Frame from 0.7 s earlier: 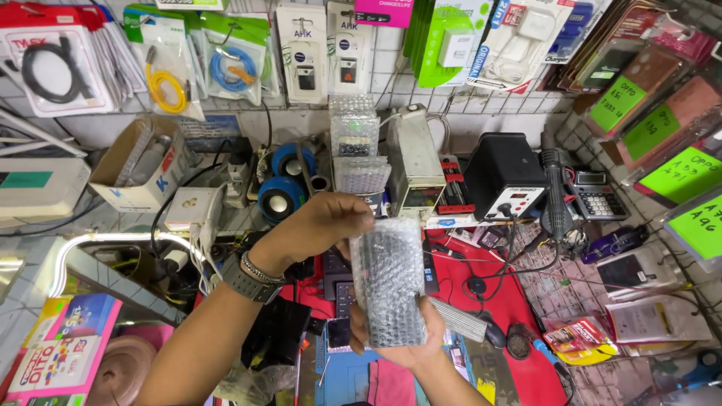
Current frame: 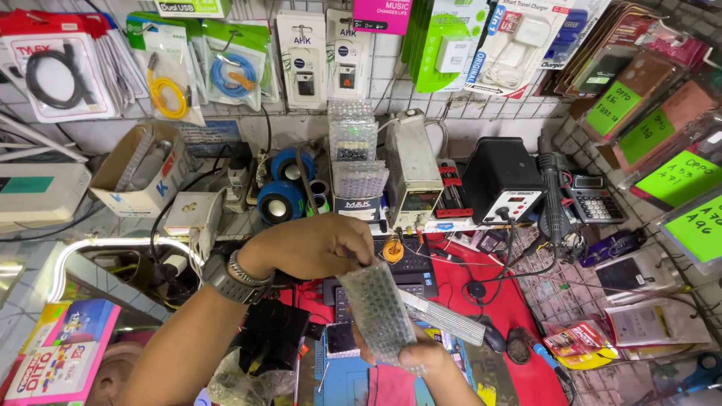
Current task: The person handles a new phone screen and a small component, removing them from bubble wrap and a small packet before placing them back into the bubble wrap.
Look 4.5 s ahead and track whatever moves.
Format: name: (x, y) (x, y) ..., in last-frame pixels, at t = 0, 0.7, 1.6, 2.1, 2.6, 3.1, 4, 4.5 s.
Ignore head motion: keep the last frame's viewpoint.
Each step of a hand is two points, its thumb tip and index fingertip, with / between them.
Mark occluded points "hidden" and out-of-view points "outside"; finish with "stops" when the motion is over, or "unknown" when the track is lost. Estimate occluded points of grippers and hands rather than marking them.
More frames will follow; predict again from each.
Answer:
bubble wrap sleeve: (381, 314) (372, 306) (384, 299) (400, 307) (403, 308) (404, 306) (393, 305) (398, 305)
replacement phone screen: (380, 312) (367, 297) (361, 273) (340, 245) (344, 242) (343, 242) (369, 276) (377, 283)
left hand: (356, 268)/(370, 276) (346, 259)/(358, 267) (317, 286)/(357, 221) (298, 245)/(340, 193) (302, 241)/(342, 190) (300, 241)/(341, 190) (327, 279)/(367, 223) (326, 294)/(377, 231)
right hand: (401, 357)/(353, 321) (361, 347)/(376, 288) (379, 335)/(412, 273) (391, 342)/(427, 283) (396, 339)/(427, 285) (400, 337)/(425, 288) (381, 342)/(413, 277) (384, 338)/(412, 282)

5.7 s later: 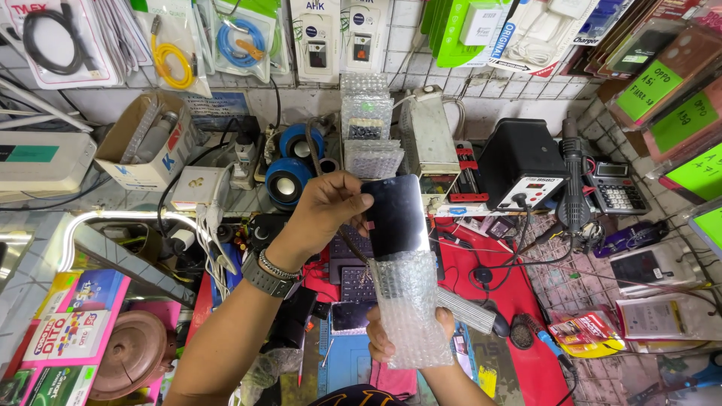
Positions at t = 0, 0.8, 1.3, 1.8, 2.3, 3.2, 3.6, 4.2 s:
bubble wrap sleeve: (411, 309) (405, 299) (399, 284) (397, 279) (398, 277) (414, 292) (401, 271) (363, 101)
replacement phone screen: (398, 237) (399, 267) (388, 261) (394, 275) (397, 276) (413, 295) (401, 276) (363, 106)
left hand: (372, 199)/(363, 203) (375, 220)/(378, 210) (365, 265)/(387, 217) (368, 284)/(401, 224) (390, 318)/(403, 225) (379, 263)/(393, 220) (381, 239)/(381, 245) (339, 104)/(343, 94)
right hand: (441, 315)/(369, 317) (421, 306)/(369, 290) (385, 312)/(402, 265) (380, 314)/(408, 256) (379, 308)/(411, 253) (437, 311)/(386, 255) (430, 293)/(402, 279) (412, 268)/(402, 249)

